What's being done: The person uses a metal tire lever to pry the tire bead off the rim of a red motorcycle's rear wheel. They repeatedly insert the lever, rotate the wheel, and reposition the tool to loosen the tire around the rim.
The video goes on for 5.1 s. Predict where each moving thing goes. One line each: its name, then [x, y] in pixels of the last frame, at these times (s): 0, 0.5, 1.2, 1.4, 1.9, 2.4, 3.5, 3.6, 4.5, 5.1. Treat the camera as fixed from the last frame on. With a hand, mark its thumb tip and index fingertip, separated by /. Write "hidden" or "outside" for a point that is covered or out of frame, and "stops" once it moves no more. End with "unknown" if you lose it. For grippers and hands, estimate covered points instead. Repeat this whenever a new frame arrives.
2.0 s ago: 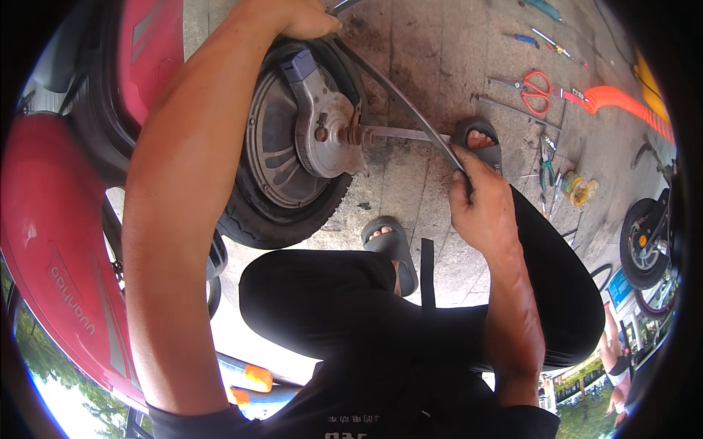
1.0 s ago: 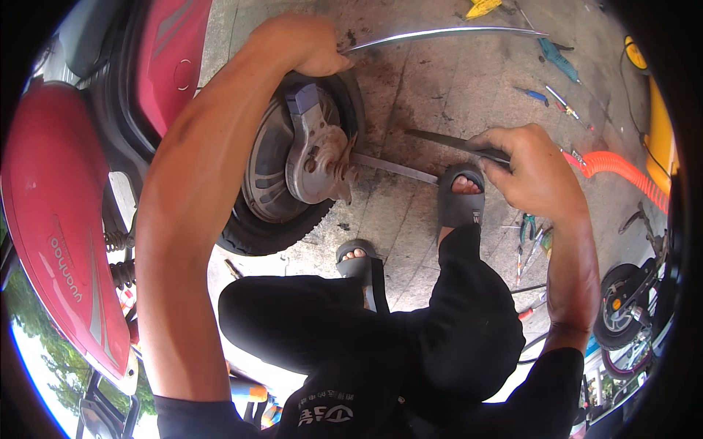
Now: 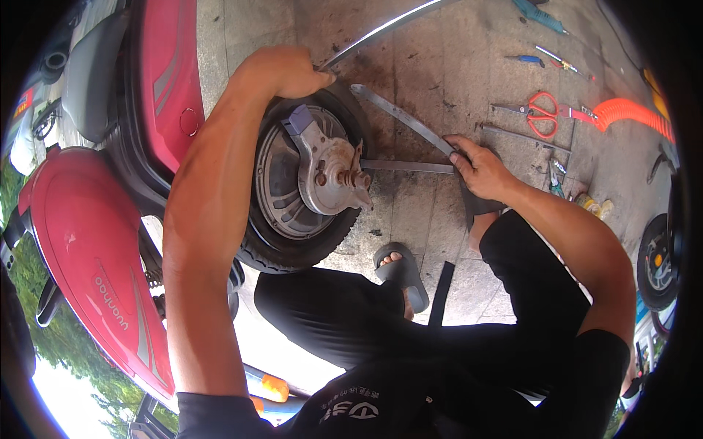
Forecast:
flat steel tire lever: [409, 120] [372, 176] [391, 195] [426, 189] [434, 150] stops
long chrome tire lever: [387, 25] [356, 37] [360, 41] [364, 37] [407, 19] [372, 32] [330, 28] [343, 23] [353, 24] [341, 16]
left hand: [328, 80]/[298, 69] [329, 79]/[299, 66] [334, 77]/[300, 71] [334, 76]/[300, 70] [330, 74]/[309, 64] [292, 89]/[264, 93] [266, 100]/[243, 109] [256, 141]/[224, 128] [268, 160]/[227, 146] [272, 148]/[242, 145]
right hand: [453, 156]/[448, 143] [383, 191]/[383, 187] [394, 224]/[395, 223] [409, 225]/[408, 225] [445, 119]/[457, 119] outside outside outside outside [221, 160]/[236, 134]

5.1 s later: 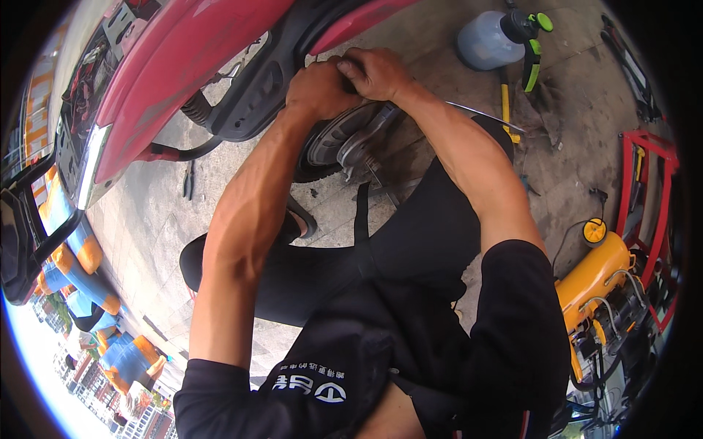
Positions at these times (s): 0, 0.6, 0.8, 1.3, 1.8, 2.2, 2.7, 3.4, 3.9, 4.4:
left hand: [361, 100]/[342, 74] [330, 140]/[306, 115] [330, 141]/[308, 112] [328, 156]/[301, 112] [324, 149]/[293, 130] [324, 148]/[292, 126] [327, 145]/[298, 123] [325, 154]/[297, 133] stops
right hand: [334, 70]/[345, 64] [353, 113]/[340, 69] [347, 123]/[333, 85] [351, 119]/[333, 79] [358, 113]/[336, 73] [353, 114]/[332, 71] [357, 117]/[333, 72] [341, 119]/[316, 97] [345, 125]/[321, 97] [345, 125]/[327, 95]

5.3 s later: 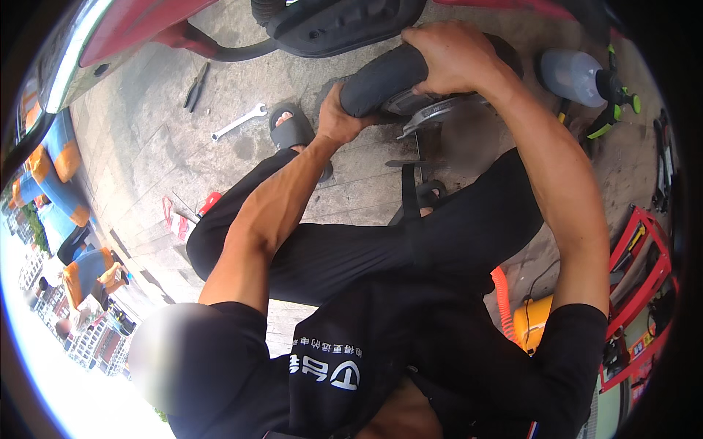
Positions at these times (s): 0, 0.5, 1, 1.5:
motorcycle wheel with black tire: [409, 93] [419, 90] [422, 90] [423, 86]
left hand: [379, 119]/[353, 88] [393, 117]/[370, 67] [397, 108]/[383, 65] [390, 110]/[383, 70]
right hand: [425, 83]/[410, 37] [425, 87]/[416, 45] [437, 85]/[426, 45] [446, 82]/[428, 37]

